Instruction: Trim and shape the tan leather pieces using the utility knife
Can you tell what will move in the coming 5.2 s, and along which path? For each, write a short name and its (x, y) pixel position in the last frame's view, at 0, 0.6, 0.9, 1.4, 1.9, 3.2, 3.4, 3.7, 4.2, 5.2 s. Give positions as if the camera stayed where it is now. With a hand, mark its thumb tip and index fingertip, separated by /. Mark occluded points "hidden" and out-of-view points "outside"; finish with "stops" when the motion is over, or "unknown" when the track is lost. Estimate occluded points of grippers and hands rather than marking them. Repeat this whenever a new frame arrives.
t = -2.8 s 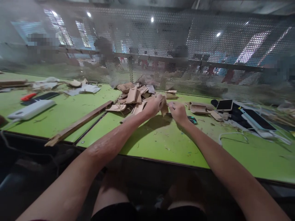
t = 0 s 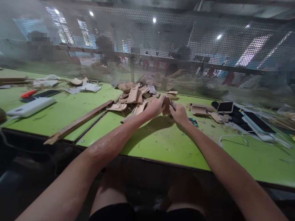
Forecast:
left hand: (164, 105)/(165, 101) (165, 105)/(166, 102) (165, 105)/(167, 101) (165, 105)/(175, 95) (166, 106)/(173, 98) (163, 106)/(172, 101) stops

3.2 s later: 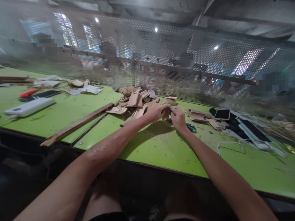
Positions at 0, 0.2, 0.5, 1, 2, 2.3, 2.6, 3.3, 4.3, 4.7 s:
right hand: (171, 112)/(170, 113) (171, 112)/(170, 113) (171, 112)/(170, 113) (171, 113)/(170, 114) (170, 112)/(171, 114) (171, 112)/(171, 114) (171, 112)/(171, 114) (170, 112)/(170, 113) (170, 112)/(168, 112) (169, 112)/(166, 104)

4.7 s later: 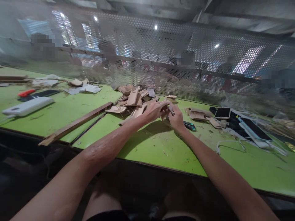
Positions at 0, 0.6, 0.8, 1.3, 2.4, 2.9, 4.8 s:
right hand: (168, 110)/(166, 103) (168, 109)/(166, 107) (168, 110)/(165, 105) (168, 109)/(165, 108) (167, 109)/(165, 110) (167, 110)/(166, 109) (163, 113)/(164, 102)

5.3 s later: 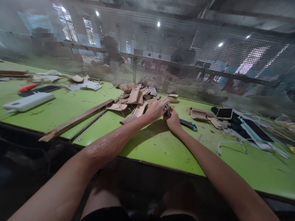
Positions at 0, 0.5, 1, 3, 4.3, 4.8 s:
right hand: (164, 112)/(163, 104) (165, 116)/(163, 104) (167, 118)/(163, 110) (167, 114)/(165, 115) stops

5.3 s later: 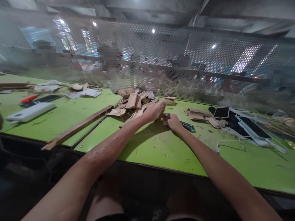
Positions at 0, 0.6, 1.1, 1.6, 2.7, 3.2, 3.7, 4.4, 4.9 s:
curved tan piece: (162, 112) (163, 111) (162, 110) (163, 111) (162, 111) (162, 112) (161, 112) (161, 115) (163, 119)
small grey folded sandpaper: (166, 117) (169, 112) (163, 120) (168, 112) (166, 115) (168, 111) (167, 116) (163, 117) (173, 109)
left hand: (163, 108)/(165, 106) (164, 109)/(166, 108) (164, 107)/(165, 108) (164, 108)/(165, 107) (163, 108)/(163, 107) (162, 107)/(164, 105) (163, 107)/(166, 104) (169, 113)/(168, 105) (172, 111)/(168, 112)
right hand: (166, 119)/(162, 120) (169, 111)/(165, 113) (164, 121)/(163, 122) (168, 113)/(164, 115) (166, 117)/(164, 118) (166, 113)/(165, 114) (166, 118)/(164, 118) (165, 120)/(164, 121) (173, 111)/(171, 105)

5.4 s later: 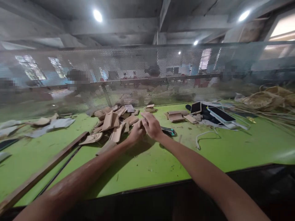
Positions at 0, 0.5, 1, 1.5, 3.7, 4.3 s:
curved tan piece: (143, 129) (143, 127) (143, 126) (146, 125) (145, 122) (144, 123)
small grey folded sandpaper: (144, 120) (144, 119) (144, 122) (145, 122) hidden (154, 120)

